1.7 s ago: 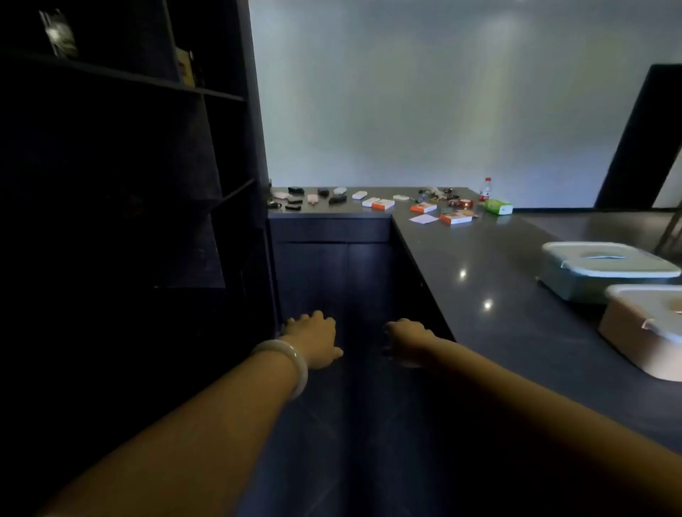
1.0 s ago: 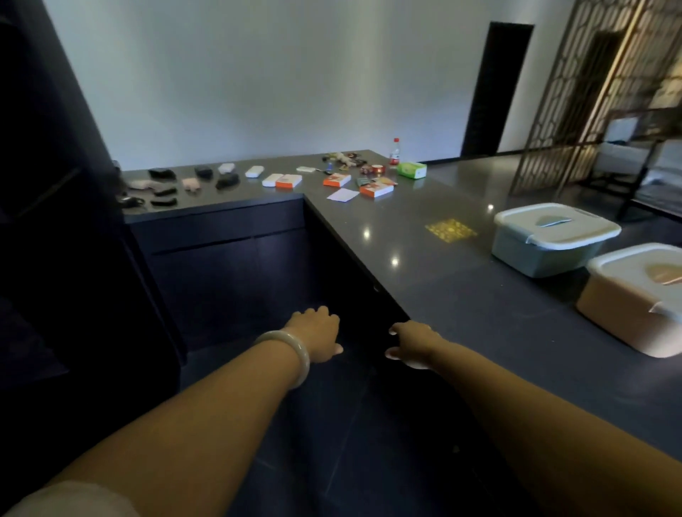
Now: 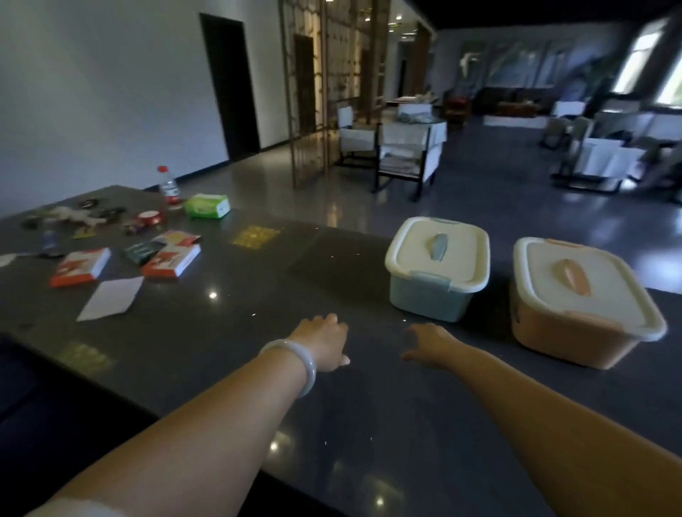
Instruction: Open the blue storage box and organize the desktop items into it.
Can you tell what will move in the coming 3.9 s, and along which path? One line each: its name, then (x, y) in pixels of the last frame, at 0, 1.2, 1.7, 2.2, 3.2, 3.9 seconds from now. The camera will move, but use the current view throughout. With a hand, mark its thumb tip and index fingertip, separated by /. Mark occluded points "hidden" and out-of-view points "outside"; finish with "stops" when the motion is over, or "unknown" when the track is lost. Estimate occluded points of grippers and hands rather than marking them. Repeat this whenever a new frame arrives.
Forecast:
blue storage box: (435, 284) (433, 285) (414, 305) (330, 327) (203, 331) (203, 331)
white lid with blue handle: (438, 250) (440, 258) (419, 277) (334, 299) (219, 312) (219, 312)
left hand: (349, 353)/(339, 329) (413, 236)/(399, 234) (380, 253)/(372, 245) (291, 271)/(289, 262) (169, 309)/(187, 286) (173, 323)/(191, 300)
right hand: (399, 356)/(409, 330) (472, 250)/(489, 256) (458, 265)/(459, 270) (374, 287)/(373, 294) (203, 335)/(239, 313) (157, 375)/(162, 357)

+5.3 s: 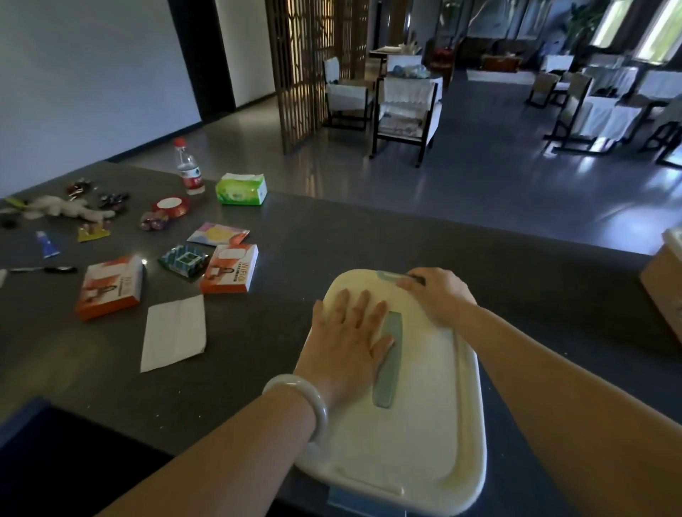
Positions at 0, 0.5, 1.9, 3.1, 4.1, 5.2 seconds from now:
white lid with blue handle: (390, 373) (390, 373) (604, 375) (604, 449) (513, 370) (513, 370)
left hand: (387, 336)/(383, 298) (389, 337)/(384, 299) (542, 356)/(502, 290) (562, 444)/(524, 389) (259, 321)/(247, 301) (177, 335)/(172, 300)
right hand: (398, 277)/(403, 285) (404, 273)/(405, 277) (672, 389)/outside (646, 454)/(678, 427) (290, 298)/(294, 272) (218, 311)/(226, 276)

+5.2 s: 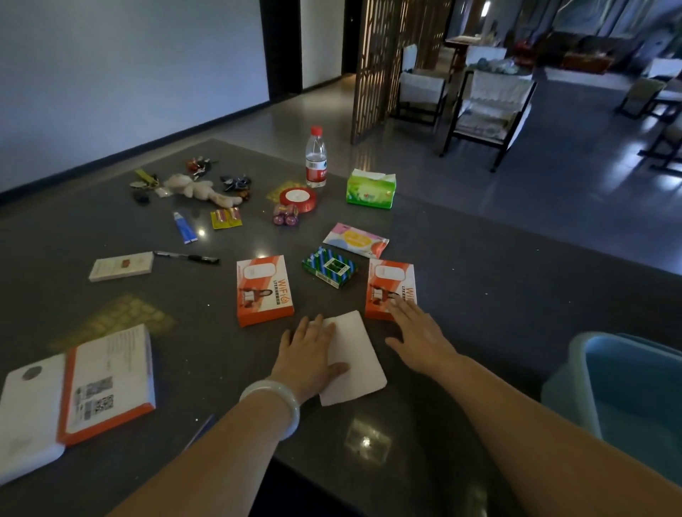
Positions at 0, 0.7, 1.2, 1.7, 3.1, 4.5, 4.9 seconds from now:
white paper sheet: (350, 358) (337, 376) (334, 384) (333, 408) outside (641, 458) (622, 452)
orange and white WiFi box: (391, 288) (405, 343) (393, 352) (411, 373) outside outside outside
left hand: (346, 361)/(333, 316) (336, 381)/(319, 334) (331, 389)/(309, 330) (328, 380)/(302, 351) (677, 472)/outside (596, 443)/(595, 406) (585, 438)/(572, 399)
right hand: (384, 338)/(390, 296) (391, 396)/(390, 337) (402, 395)/(388, 319) (395, 407)/(402, 332) outside outside outside

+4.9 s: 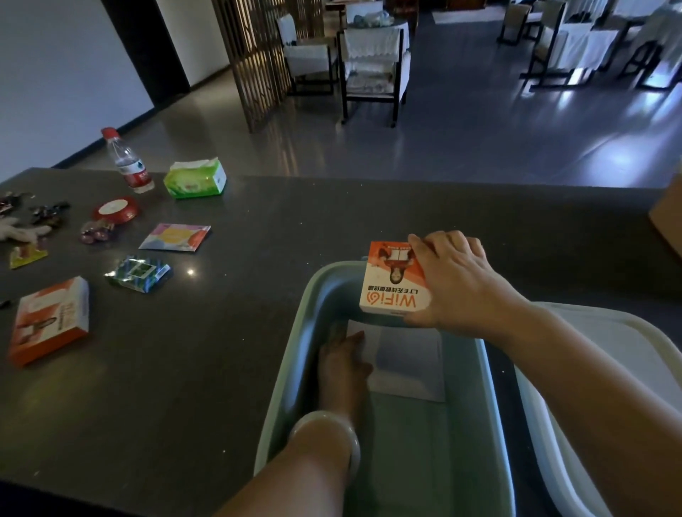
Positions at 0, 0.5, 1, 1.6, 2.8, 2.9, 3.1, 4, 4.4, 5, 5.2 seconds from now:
white paper sheet: (397, 360) (396, 361) (395, 359) (385, 367) hidden hidden hidden hidden hidden hidden hidden
orange and white WiFi box: (411, 279) (410, 272) (411, 273) (412, 295) (383, 353) (384, 352) (384, 352) (382, 354) (387, 359) stops
left hand: (365, 360)/(359, 328) (386, 364)/(367, 323) (388, 357)/(363, 317) (314, 315)/(307, 277) (303, 312)/(297, 289) (303, 312)/(297, 289) (303, 311)/(297, 287) (304, 311)/(297, 288) (306, 310)/(308, 293) (126, 323)/(123, 303) (40, 328)/(36, 312)
right hand: (394, 316)/(408, 231) (393, 309)/(408, 224) (393, 307)/(407, 226) (393, 334)/(411, 244) (377, 396)/(377, 312) (377, 395)/(380, 312) (375, 398)/(385, 323) (375, 399)/(386, 319) (372, 345)/(388, 308) (179, 309)/(186, 271) (96, 312)/(114, 276)

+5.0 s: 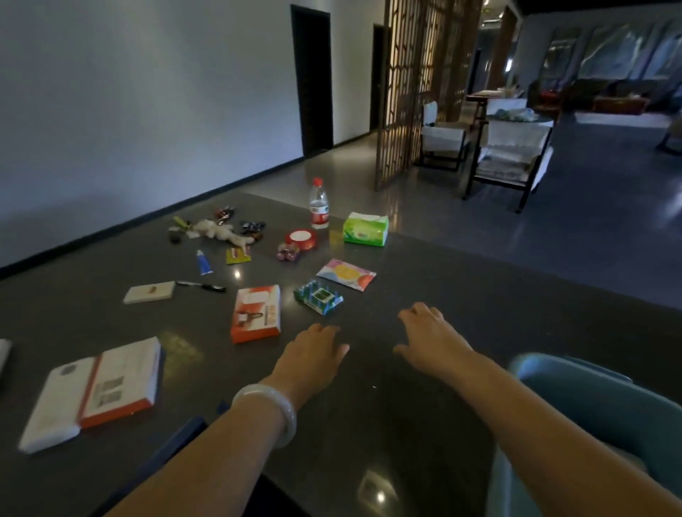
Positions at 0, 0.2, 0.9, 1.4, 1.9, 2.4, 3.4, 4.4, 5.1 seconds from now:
orange and white WiFi box: (256, 312) (256, 312) (255, 311) (240, 339) (221, 343) (297, 313) outside outside (679, 385)
white and orange box with QR codes: (120, 381) (120, 381) (120, 381) (120, 381) (130, 371) (213, 326) (655, 400) (671, 479) outside
left hand: (347, 343)/(339, 324) (276, 322)/(269, 308) (232, 351)/(214, 326) (199, 350)/(175, 326) (175, 369)/(145, 344) (247, 344)/(219, 307) (600, 438)/(599, 348) (583, 500)/(599, 420) (589, 460)/(609, 398)
right hand: (392, 347)/(398, 315) (316, 324)/(328, 299) (226, 324)/(280, 294) (227, 356)/(256, 307) (203, 363)/(237, 311) (287, 330)/(320, 286) outside (653, 396)/outside (647, 397)/outside

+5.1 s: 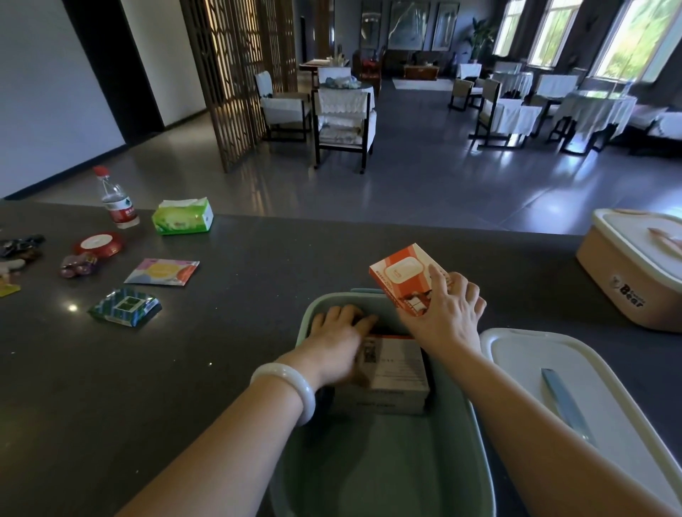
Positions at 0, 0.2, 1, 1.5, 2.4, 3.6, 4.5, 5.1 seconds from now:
orange and white WiFi box: (413, 286) (395, 282) (372, 351) (375, 353) (376, 356) (378, 347) hidden hidden
white and orange box with QR codes: (384, 366) (370, 394) (370, 394) (370, 394) (370, 394) hidden hidden hidden
left hand: (369, 367)/(379, 312) (328, 317)/(315, 282) (313, 317)/(305, 303) (314, 315)/(305, 303) (315, 315)/(306, 303) (179, 344)/(157, 311) (124, 321)/(117, 281) (114, 317)/(111, 281)
right hand: (398, 302)/(434, 263) (386, 304)/(427, 258) (376, 384)/(370, 309) (368, 385)/(369, 311) (372, 389)/(367, 323) (209, 320)/(217, 279) (135, 304)/(157, 280) (111, 322)/(126, 290)

